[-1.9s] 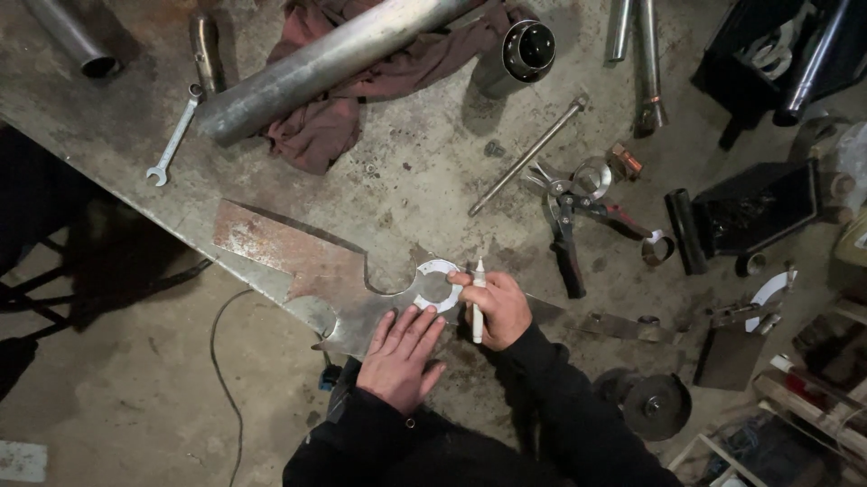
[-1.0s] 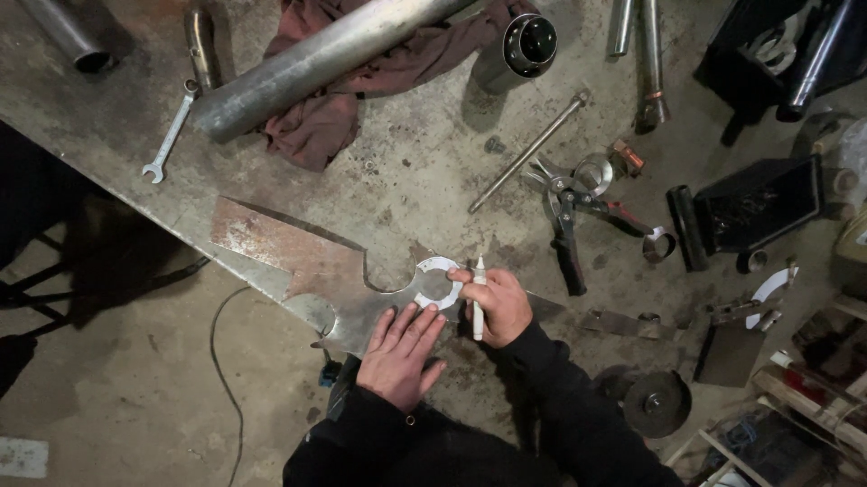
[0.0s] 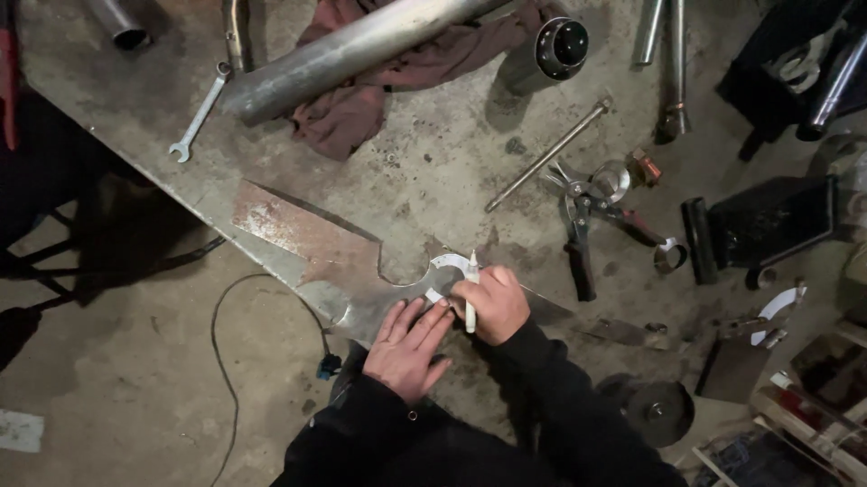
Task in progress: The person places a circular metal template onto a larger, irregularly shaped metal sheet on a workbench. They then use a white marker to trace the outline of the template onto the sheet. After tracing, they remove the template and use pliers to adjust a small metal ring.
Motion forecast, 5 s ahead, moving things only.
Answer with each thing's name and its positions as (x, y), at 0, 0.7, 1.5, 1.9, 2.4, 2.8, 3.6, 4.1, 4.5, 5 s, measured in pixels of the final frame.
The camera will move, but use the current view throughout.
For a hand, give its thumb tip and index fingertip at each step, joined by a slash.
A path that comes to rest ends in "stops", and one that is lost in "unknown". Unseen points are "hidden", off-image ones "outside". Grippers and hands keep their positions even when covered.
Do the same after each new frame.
white marker pen: (471, 292) (472, 291) (476, 289) (476, 288) (476, 290) (475, 289) (500, 301) (472, 287) stops
right hand: (454, 303)/(458, 291) (452, 302)/(458, 288) (453, 300)/(459, 286) (453, 300)/(460, 285) (453, 300)/(461, 285) (454, 300)/(460, 285) (479, 295)/(479, 278) (456, 292)/(458, 279) stops

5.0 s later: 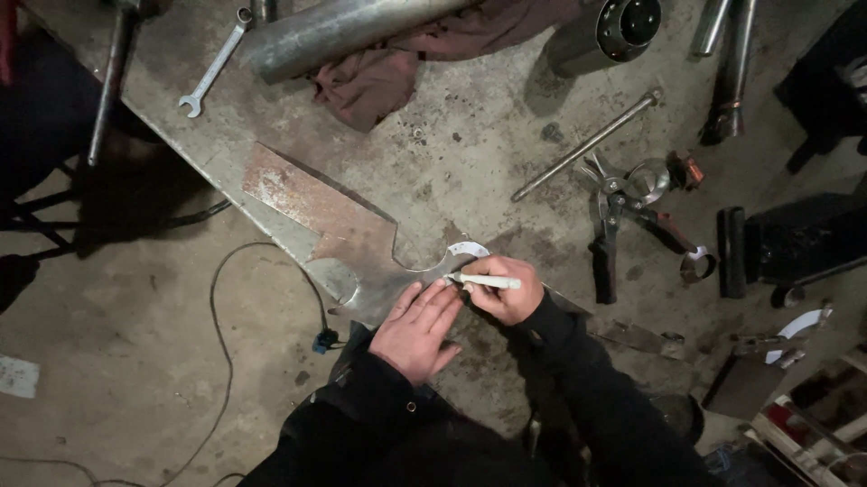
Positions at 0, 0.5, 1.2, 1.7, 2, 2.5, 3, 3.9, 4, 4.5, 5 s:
white marker pen: (485, 280) (485, 279) (486, 278) (487, 279) (489, 284) (488, 286) (492, 289) (502, 290) (507, 290) (512, 296) (506, 299)
right hand: (467, 284)/(470, 273) (466, 284)/(470, 273) (471, 285)/(470, 275) (471, 286)/(472, 275) (472, 288)/(473, 279) (471, 290)/(473, 279) (475, 293)/(476, 285) (488, 293)/(488, 284) (491, 291)/(494, 282) (490, 296)/(496, 287) (484, 298)/(491, 291)

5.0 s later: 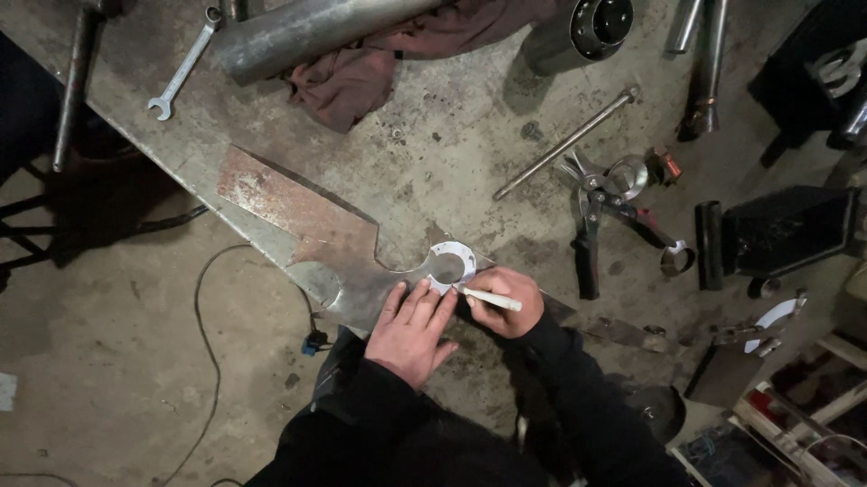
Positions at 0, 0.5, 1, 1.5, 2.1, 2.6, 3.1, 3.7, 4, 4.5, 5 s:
white marker pen: (489, 298) (492, 295) (496, 292) (497, 292) (505, 285) (514, 278) (504, 281) (503, 278) stops
right hand: (468, 297)/(474, 290) (471, 295)/(476, 285) (476, 290)/(480, 283) (475, 290)/(481, 282) (483, 281)/(487, 275) (495, 276)/(499, 265) (482, 279)/(490, 270) (482, 274)/(488, 267) (481, 274)/(487, 266) (478, 273)/(482, 264) (480, 272)/(482, 260)

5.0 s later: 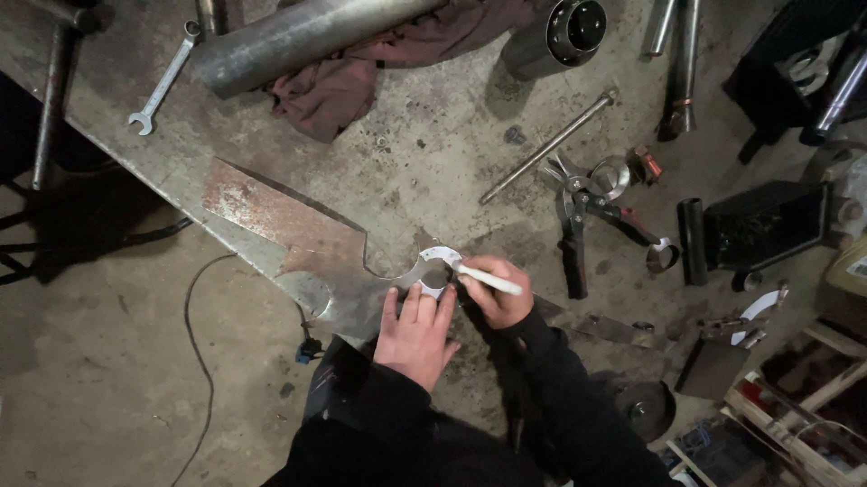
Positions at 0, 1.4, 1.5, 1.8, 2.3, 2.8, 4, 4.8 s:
white marker pen: (488, 279) (471, 281) (469, 280) (477, 278) (474, 280) (478, 278) (503, 278) (465, 264)
right hand: (470, 276)/(472, 265) (450, 278)/(454, 268) (450, 277)/(453, 268) (456, 274)/(461, 265) (454, 275)/(456, 264) (456, 275)/(461, 265) (479, 278)/(483, 268) (441, 264)/(447, 254)

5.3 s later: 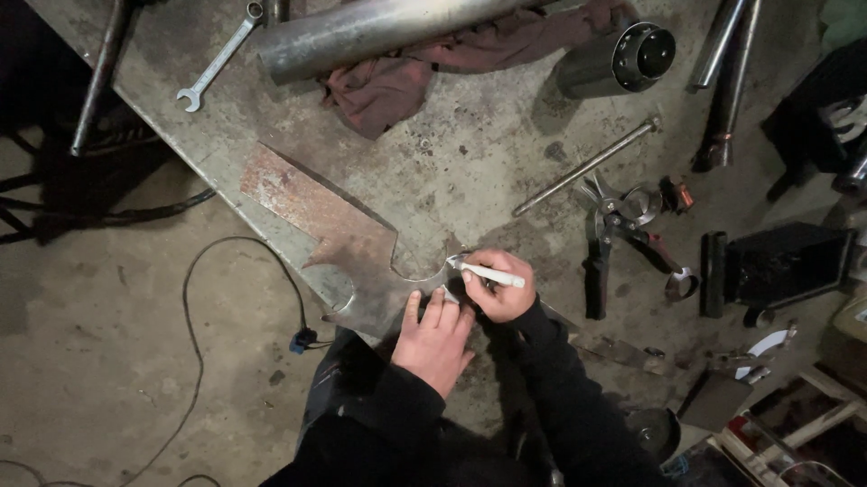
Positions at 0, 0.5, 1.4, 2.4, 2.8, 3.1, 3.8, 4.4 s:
white marker pen: (490, 273) (493, 274) (489, 294) (504, 290) (544, 288) (531, 304) (536, 323) (542, 325)
white C-shaped ring template: (463, 276) (464, 275) (467, 276) (464, 275) (470, 296) (479, 312) (487, 317) (485, 323)
left hand: (469, 356)/(465, 301) (470, 356)/(464, 302) (472, 358)/(461, 308) (477, 361)/(465, 303) (481, 384)/(481, 320) (477, 402)/(485, 346) (474, 454)/(489, 408) (411, 364)/(409, 341)
right hand: (466, 271)/(472, 263) (469, 272)/(474, 265) (463, 293)/(470, 284) (482, 291)/(484, 281) (524, 279)/(526, 267) (507, 303)/(517, 284) (502, 322)/(517, 305) (510, 330)/(524, 307)

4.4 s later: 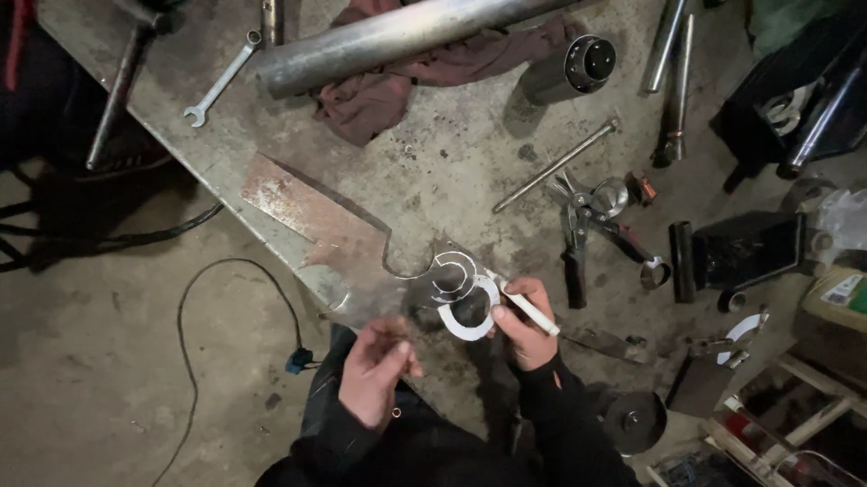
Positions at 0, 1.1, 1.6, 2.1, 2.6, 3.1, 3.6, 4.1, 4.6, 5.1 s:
white marker pen: (526, 306) (494, 288) (490, 279) (490, 280) (495, 284) (537, 331) (536, 412) (557, 410) (558, 433) (555, 434)
white C-shaped ring template: (473, 307) (452, 285) (448, 274) (449, 275) (451, 276) (473, 339) (499, 370) (516, 393) stops
left hand: (405, 349)/(402, 328) (437, 349)/(433, 335) (462, 366)/(463, 312) (461, 361)/(455, 303) (457, 362)/(454, 307) (446, 340)/(445, 334) (476, 376)/(476, 380) (499, 426)/(519, 407) (506, 438)/(515, 424) (499, 430)/(500, 414)
right hand: (497, 312)/(508, 291) (472, 289)/(481, 274) (468, 278)/(475, 264) (467, 276)/(476, 263) (472, 282)/(482, 269) (501, 338)/(516, 317) (499, 406)/(517, 390) (522, 427)/(532, 396) (520, 447)/(536, 419) (516, 439)/(535, 416)

